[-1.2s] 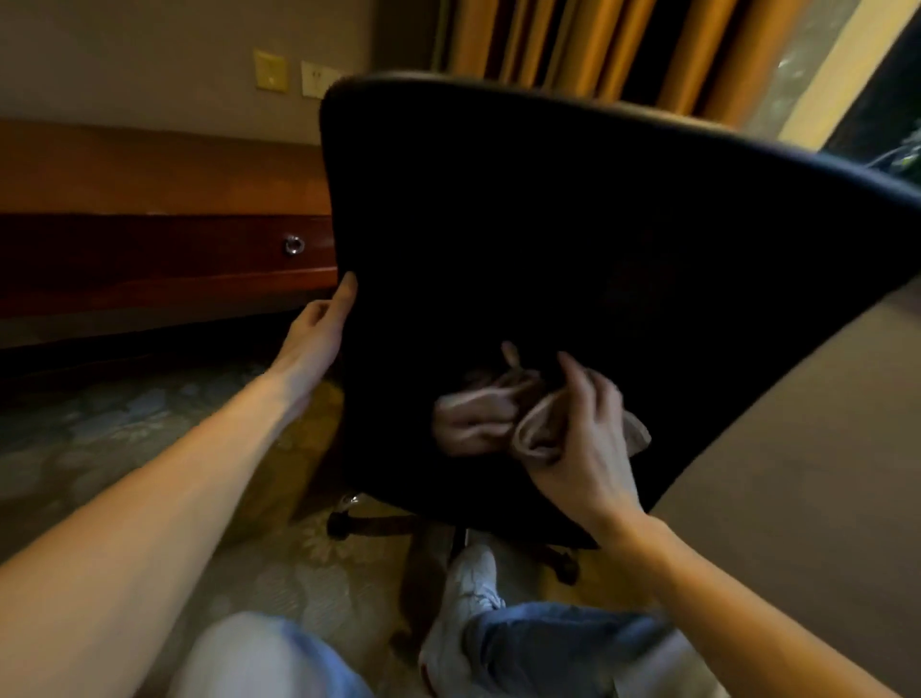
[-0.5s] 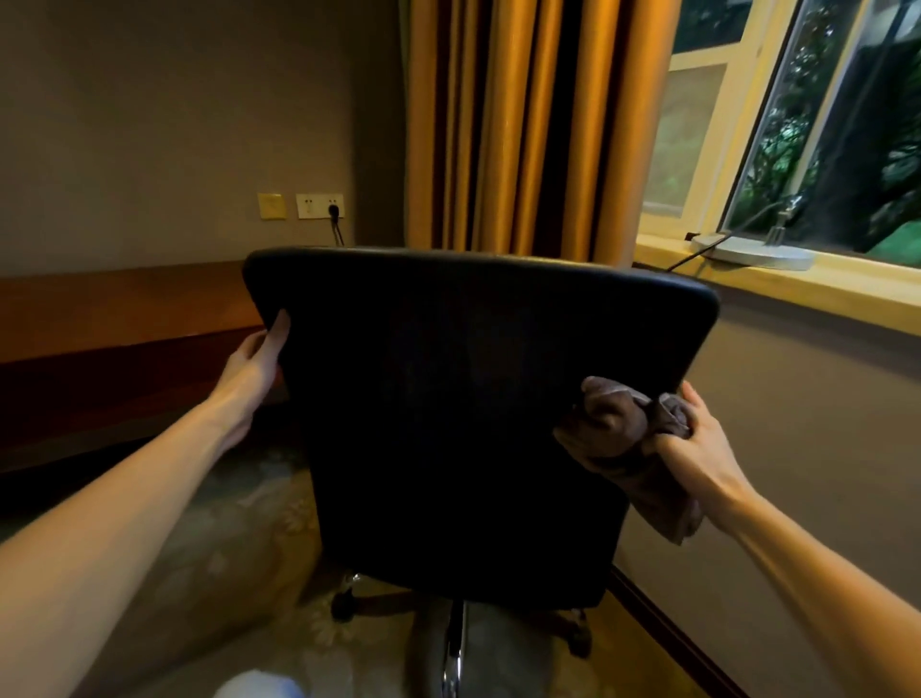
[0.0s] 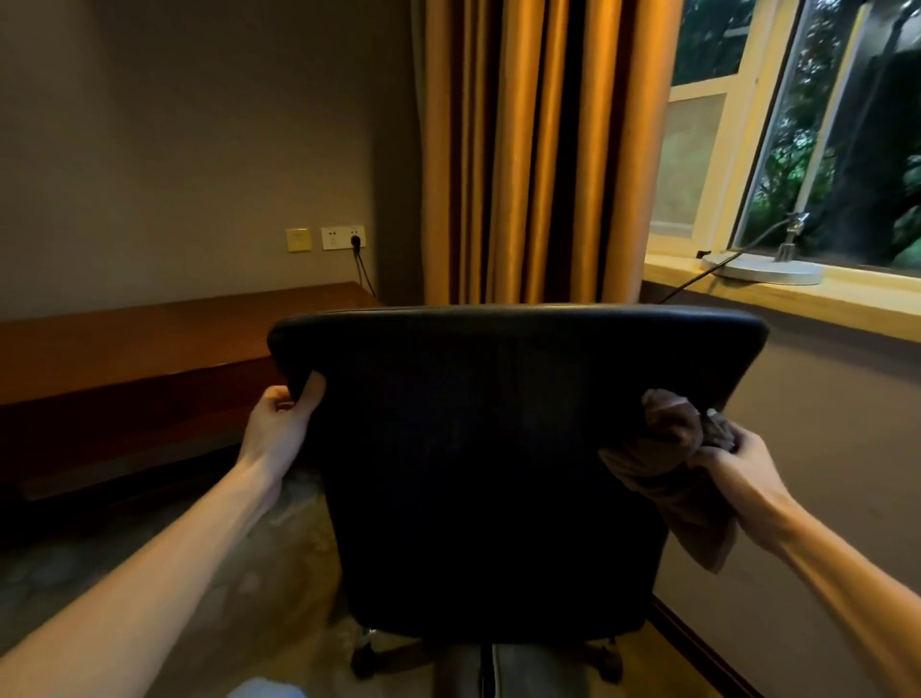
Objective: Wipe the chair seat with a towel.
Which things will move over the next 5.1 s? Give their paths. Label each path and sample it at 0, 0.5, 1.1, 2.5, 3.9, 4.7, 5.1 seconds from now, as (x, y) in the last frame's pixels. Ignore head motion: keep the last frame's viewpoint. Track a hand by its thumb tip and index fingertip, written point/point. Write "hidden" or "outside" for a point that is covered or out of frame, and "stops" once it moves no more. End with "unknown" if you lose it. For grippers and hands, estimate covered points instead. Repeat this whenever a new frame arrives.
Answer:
black office chair: (501, 475) (408, 534) (231, 534) (161, 452) outside stops
brown towel: (676, 463) (626, 520) (468, 507) (196, 460) outside outside outside
left hand: (315, 372)/(318, 389) (105, 469)/(121, 483) outside outside outside outside outside
right hand: (690, 464)/(687, 441) (635, 510)/(629, 480) (459, 469)/(456, 458) (201, 424)/(214, 442) outside outside outside

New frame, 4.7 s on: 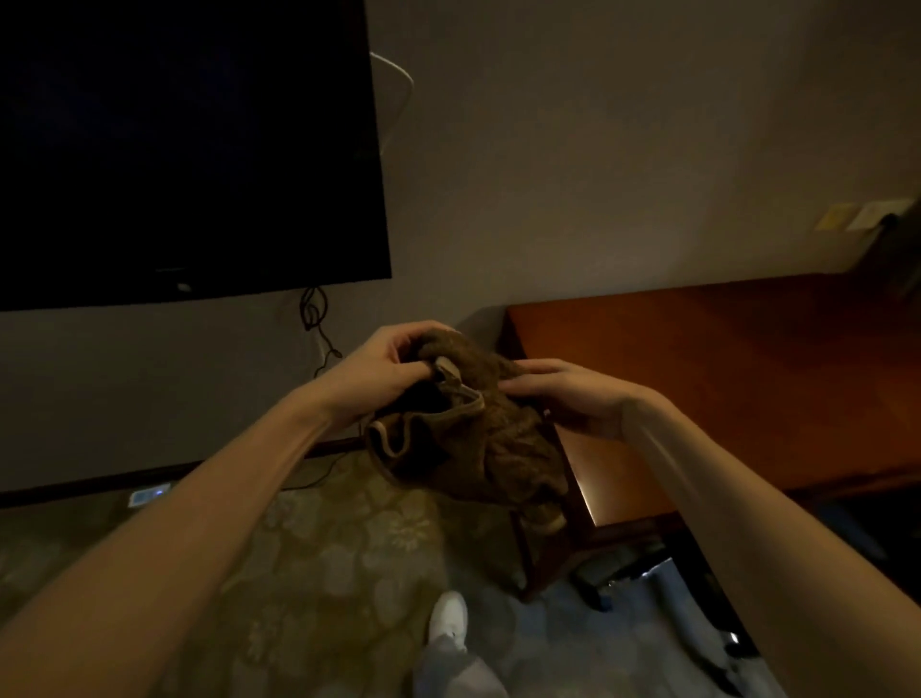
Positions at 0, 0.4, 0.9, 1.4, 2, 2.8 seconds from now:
brown towel: (468, 429) (429, 320) (478, 299) (599, 287) (636, 284) (556, 337)
left hand: (442, 370)/(467, 350) (420, 276)/(434, 259) (443, 276)/(469, 271) (574, 293)/(583, 289) (587, 261)/(593, 252) (552, 305)/(562, 300)
right hand: (499, 387)/(486, 393) (447, 316)/(447, 303) (514, 273)/(520, 268) (623, 243)/(626, 246) (669, 305)/(671, 296) (592, 352)/(611, 355)

